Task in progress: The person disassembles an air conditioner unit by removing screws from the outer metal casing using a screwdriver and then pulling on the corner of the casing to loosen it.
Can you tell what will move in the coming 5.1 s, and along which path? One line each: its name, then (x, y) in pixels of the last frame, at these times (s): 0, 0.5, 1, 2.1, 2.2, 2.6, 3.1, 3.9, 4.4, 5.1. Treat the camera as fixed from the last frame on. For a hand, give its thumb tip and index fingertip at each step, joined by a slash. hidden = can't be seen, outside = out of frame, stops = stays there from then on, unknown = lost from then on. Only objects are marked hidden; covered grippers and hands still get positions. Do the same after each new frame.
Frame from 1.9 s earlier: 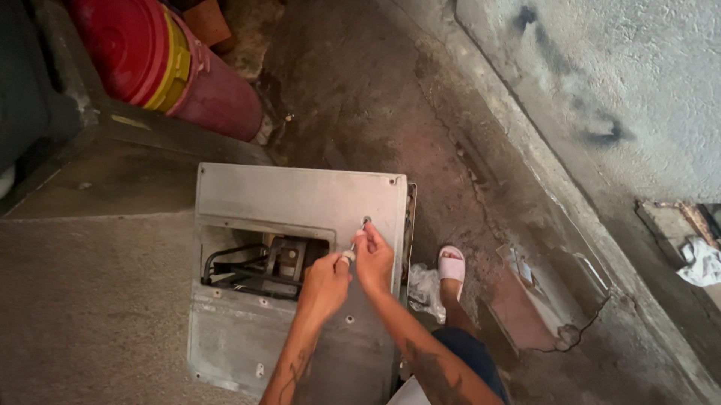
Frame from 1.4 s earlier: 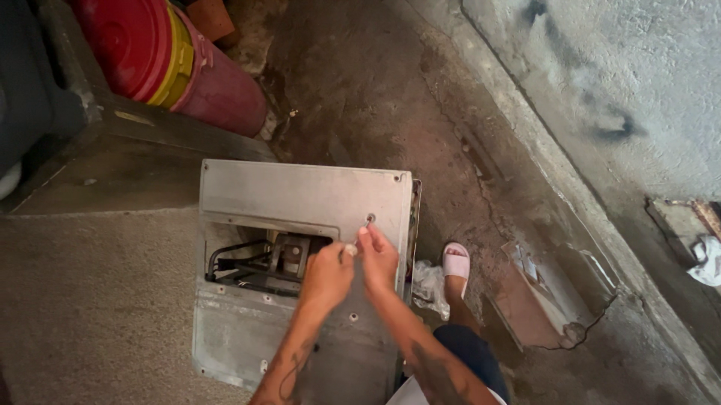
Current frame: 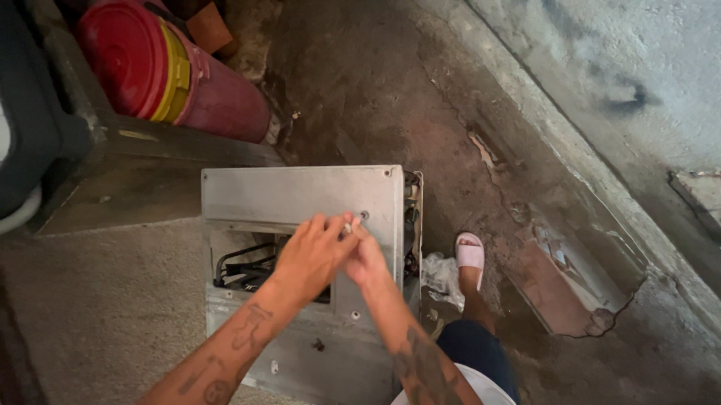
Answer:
green-handled screwdriver: (346, 230) (338, 229) (330, 235) (324, 236) (325, 234) (324, 227) (334, 229) (328, 228) stops
left hand: (336, 250)/(353, 231) (329, 252)/(332, 237) (333, 248)/(334, 239) (334, 244)/(325, 239) (325, 234)/(326, 244) (335, 235)/(325, 219) (319, 254)/(336, 232) (330, 228)/(324, 245) (316, 246)/(326, 224) (325, 254)/(339, 219)
right hand: (358, 222)/(347, 222) (353, 220)/(344, 220) (351, 225)/(339, 223) (348, 221)/(341, 220) (347, 224)/(337, 222) (350, 220)/(341, 221) (348, 219)/(339, 219) (343, 219)/(337, 220) (344, 222)/(338, 223) (348, 224)/(341, 222)

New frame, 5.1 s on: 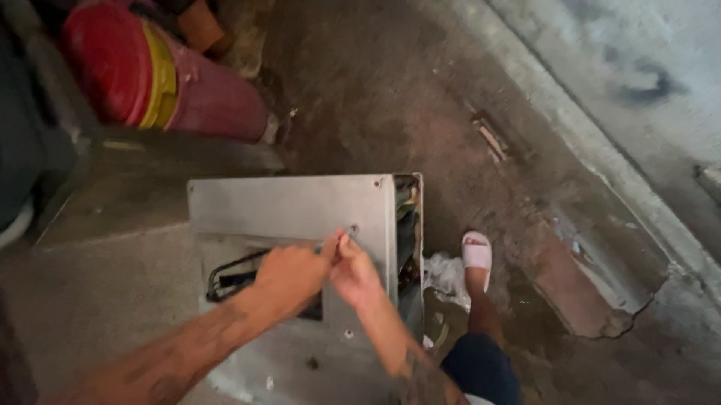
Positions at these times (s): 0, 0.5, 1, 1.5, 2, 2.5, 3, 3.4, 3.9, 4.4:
green-handled screwdriver: (323, 249) (330, 250) (330, 237) (343, 241) (352, 246) (337, 250) (339, 254) (341, 258) hidden hidden
small dark screw: (354, 230) (357, 232) (365, 226) (355, 237) (371, 242) (366, 244) (362, 250) (366, 244) (367, 246) (357, 245)
left hand: (318, 272)/(332, 235) (337, 263)/(336, 242) (302, 231)/(308, 222) (326, 257)/(332, 269) (323, 241)/(334, 243) (318, 244)/(317, 238) (343, 276)/(334, 294) (323, 268)/(324, 264) (342, 270)/(336, 287) (312, 249)/(340, 267)
right hand: (345, 236)/(338, 234) (349, 236)/(340, 233) (357, 228)/(350, 225) (354, 241)/(344, 235) (363, 242)/(354, 234) (355, 242)/(353, 235) (346, 260)/(341, 248) (359, 248)/(349, 246) (358, 254)/(355, 241) (351, 241)/(354, 251)

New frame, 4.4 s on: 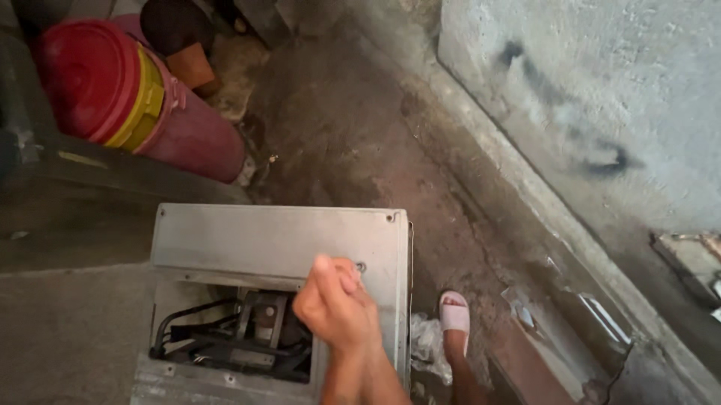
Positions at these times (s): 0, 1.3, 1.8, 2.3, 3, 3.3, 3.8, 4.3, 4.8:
left hand: (321, 260)/(349, 284) (313, 266)/(328, 266) (329, 247)/(341, 277) (334, 268)/(335, 301) (342, 260)/(332, 294) (316, 268)/(325, 271) (342, 259)/(329, 296) (333, 264)/(333, 299) (303, 273)/(332, 289)
right hand: (349, 269)/(353, 279) (352, 265)/(343, 260) (354, 268)/(346, 264) (344, 285)/(340, 267) (347, 272)/(340, 258) (346, 265)/(341, 258) (350, 271)/(344, 256) (349, 278)/(344, 260) (349, 278)/(347, 264)

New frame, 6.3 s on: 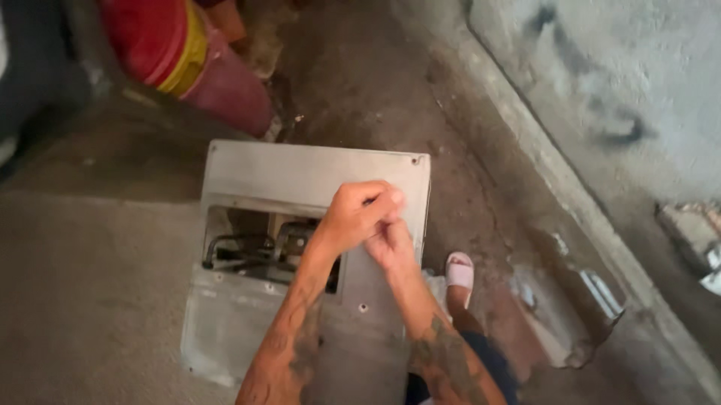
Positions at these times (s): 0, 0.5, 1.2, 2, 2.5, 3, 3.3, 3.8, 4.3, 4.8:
green-handled screwdriver: hidden (252, 369) outside outside outside outside (329, 395) (343, 347) (348, 304) (350, 310)
small dark screw: hidden hidden (334, 336) (353, 381) (351, 373) (363, 369) (368, 315) (369, 300) (364, 294) (369, 312)
left hand: (396, 196)/(396, 208) (259, 392)/(252, 356) outside outside outside outside outside/(324, 394) (342, 356)/(336, 341) (349, 320)/(338, 309) (359, 331)/(332, 325)
right hand: (384, 204)/(378, 199) (328, 336)/(327, 324) (340, 341)/(335, 330) (359, 386)/(357, 374) (357, 381)/(356, 361) (371, 369)/(363, 366) (373, 318)/(368, 312) (365, 301)/(366, 299) (363, 296)/(360, 292) (358, 294)/(352, 290)

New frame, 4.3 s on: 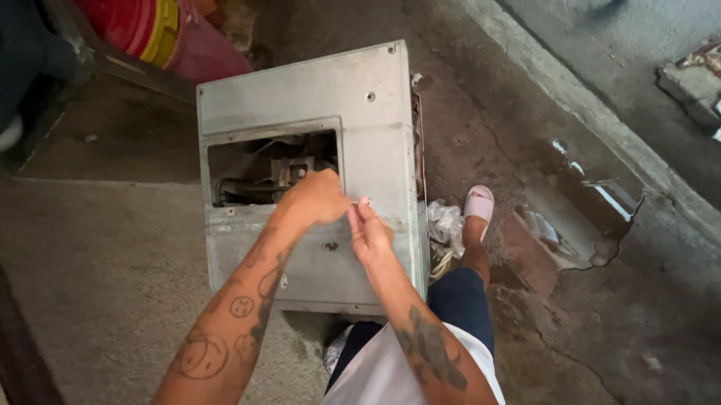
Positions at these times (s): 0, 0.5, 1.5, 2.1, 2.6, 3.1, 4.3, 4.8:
left hand: (344, 201)/(333, 197) (349, 195)/(325, 200) (345, 203)/(317, 212) (352, 225)/(342, 191) (350, 223)/(357, 213) (348, 213)/(340, 196) (349, 205)/(329, 198) (343, 200)/(340, 184)
right hand: (364, 202)/(362, 202) (357, 198)/(351, 195) (358, 201)/(347, 190) (358, 203)/(342, 195) (356, 199)/(343, 190) stops

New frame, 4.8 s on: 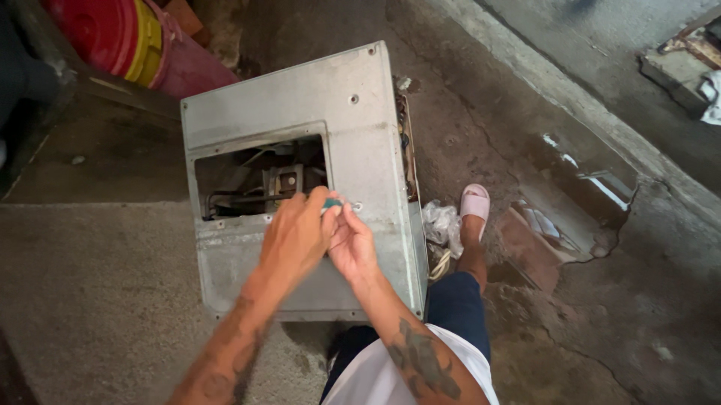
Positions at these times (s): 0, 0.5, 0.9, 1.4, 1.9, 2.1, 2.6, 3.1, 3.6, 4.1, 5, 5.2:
green-handled screwdriver: (332, 205) (346, 214) (350, 211) (303, 230) (256, 345) (262, 366) (281, 370) (310, 399) outside outside (373, 365) (374, 356)
small dark screw: (357, 206) (368, 209) (370, 210) (380, 205) (389, 200) stops
small dark screw: hidden hidden hidden hidden hidden (303, 271) (278, 329) (300, 359) (372, 362) (389, 331) hidden hidden
left hand: (332, 212)/(328, 196) (313, 192)/(335, 214) (336, 193)/(344, 208) (293, 255)/(283, 234) (266, 364)/(260, 348) (270, 385)/(264, 367) (284, 393)/(282, 367) outside/(315, 395) outside outside (383, 393)/(377, 380) (376, 386)/(354, 388)
right hand: (350, 205)/(338, 197) (359, 210)/(353, 212) (361, 206)/(356, 210) (327, 208)/(321, 209) (327, 258)/(333, 253) (301, 273)/(308, 268) (277, 319)/(277, 320) (300, 355)/(298, 354) (379, 363)/(372, 362) (394, 329)/(391, 324) (383, 342)/(363, 344) (382, 332)/(370, 327)

